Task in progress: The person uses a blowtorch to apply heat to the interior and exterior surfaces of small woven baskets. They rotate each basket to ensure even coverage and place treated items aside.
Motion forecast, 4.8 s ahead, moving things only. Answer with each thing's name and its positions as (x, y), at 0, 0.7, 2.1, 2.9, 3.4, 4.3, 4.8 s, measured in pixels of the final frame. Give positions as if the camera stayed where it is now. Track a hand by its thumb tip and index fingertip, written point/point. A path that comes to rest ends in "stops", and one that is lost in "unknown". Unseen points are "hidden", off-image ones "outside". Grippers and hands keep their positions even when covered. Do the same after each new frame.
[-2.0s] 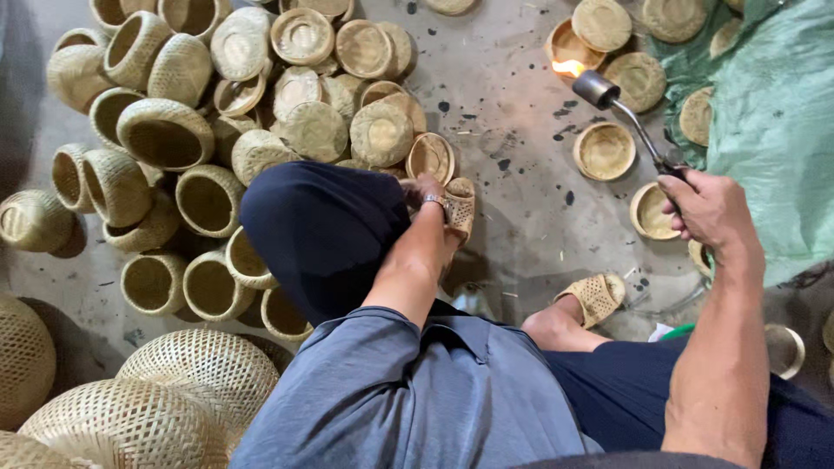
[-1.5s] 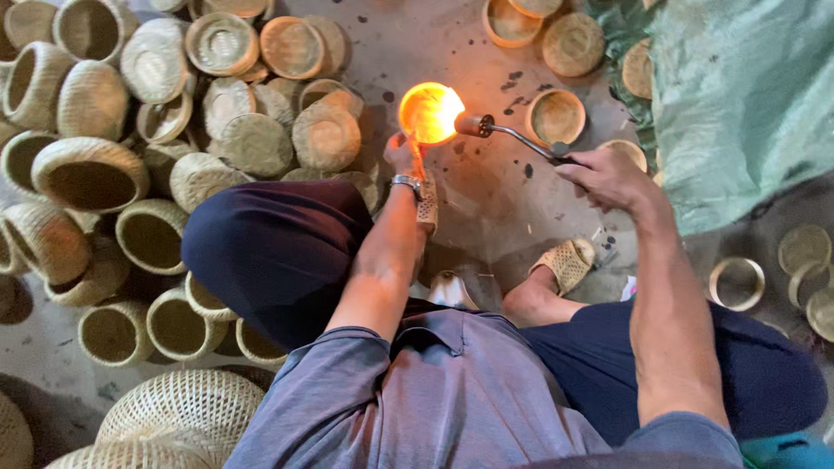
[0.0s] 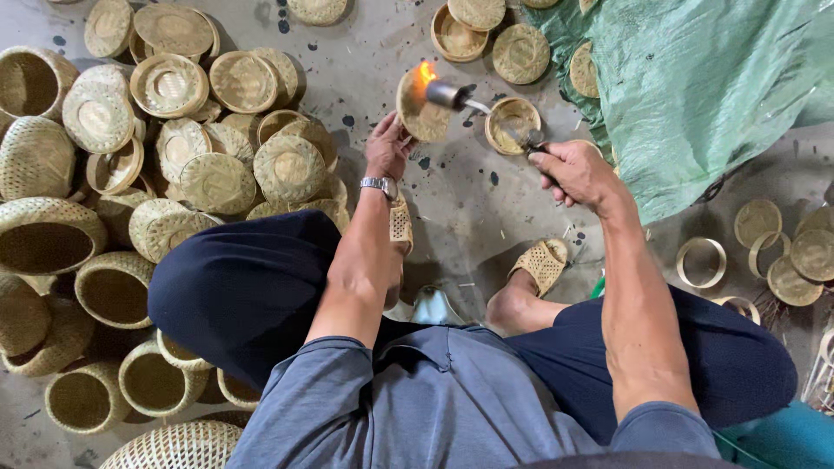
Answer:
gas blowtorch: (485, 111) (543, 92) (712, 27) (564, 121) (507, 141) (540, 140) (555, 130)
round woven lid: (425, 104) (141, 77) (93, 74) stops
round woven lid: (317, 8) (317, 8) outside (459, 86) (439, 131) (418, 154) outside
left hand: (396, 119)/(399, 111) (278, 107)/(272, 94) outside (433, 110)/(433, 97) (404, 163)/(403, 134) (411, 185)/(412, 182) (208, 29)/(196, 29)
right hand: (538, 159)/(535, 174) (579, 148)/(578, 161) (740, 156)/(736, 176) (601, 177)/(606, 162) (534, 173)/(545, 171) (558, 169)/(572, 172) (564, 172)/(582, 177)

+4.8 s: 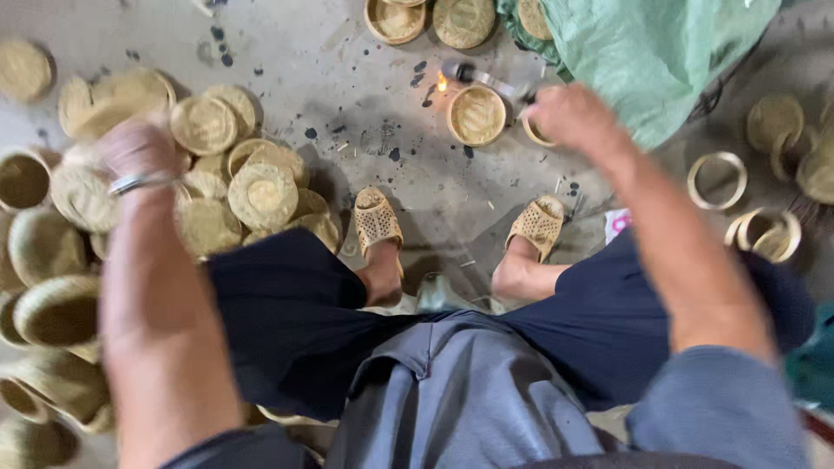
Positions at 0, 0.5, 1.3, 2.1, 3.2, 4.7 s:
gas blowtorch: (495, 83) (645, 15) (574, 40) (528, 65) outside (551, 101)
round woven lid: (120, 115) (79, 289) (109, 281) stops
round woven lid: (477, 115) (477, 115) (434, 105) (422, 66) (131, 205) (131, 205)
round woven lid: (541, 126) (541, 126) (541, 126) (541, 126) (541, 126) (436, 69)
left hand: (155, 130)/(147, 134) (372, 122)/(374, 120) (420, 123)/(419, 119) (381, 92)/(383, 86) (484, 144)/(496, 117) (394, 84)/(399, 75)
right hand: (521, 123)/(544, 119) (660, 57)/(684, 50) (636, 95)/(635, 75) (591, 108)/(591, 93) (694, 36)/(708, 10) (622, 127)/(616, 111)

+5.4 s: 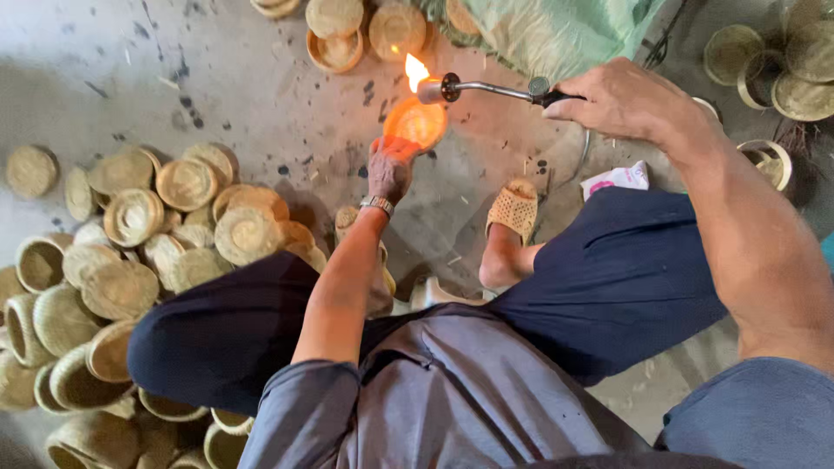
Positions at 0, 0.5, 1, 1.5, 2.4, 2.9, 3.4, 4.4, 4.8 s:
gas blowtorch: (493, 89) (447, 153) (451, 160) (436, 169) (464, 102) outside hidden hidden hidden
round woven lid: (416, 124) (427, 161) (427, 161) (427, 161) (426, 164) (303, 153) (164, 286) stops
left hand: (408, 149)/(411, 144) (391, 192)/(392, 191) (388, 192)/(393, 192) (363, 197)/(373, 197) (409, 182)/(398, 188) (318, 173)/(318, 172) (409, 98)/(402, 87) outside outside
right hand: (555, 113)/(556, 104) (481, 163)/(490, 155) (479, 169)/(494, 160) (468, 177)/(484, 168) (510, 122)/(523, 109) (669, 42)/(676, 47) outside/(806, 31) outside/(830, 110) (821, 61)/(801, 86)

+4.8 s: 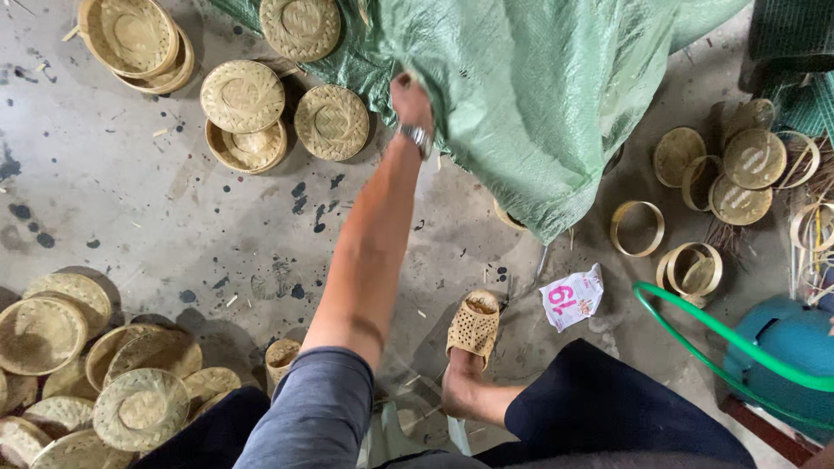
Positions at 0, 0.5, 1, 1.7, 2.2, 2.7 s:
gas blowtorch: hidden (803, 274) (585, 316) (381, 394) (368, 385) (361, 376)
deep round woven basket: hidden (365, 257) (411, 330) (449, 275) stops
small woven basket: hidden (368, 311) (328, 384) stops
left hand: (418, 58)/(406, 48) (339, 270)/(329, 260) (376, 304)/(361, 293) (305, 354)/(310, 358) (277, 372)/(269, 366) (294, 330)/(296, 328)
right hand: (783, 288)/(761, 299) (764, 285)/(742, 291) (653, 390)/(669, 371) (425, 415)/(428, 387) (409, 406)/(423, 386) (403, 391)/(417, 369)

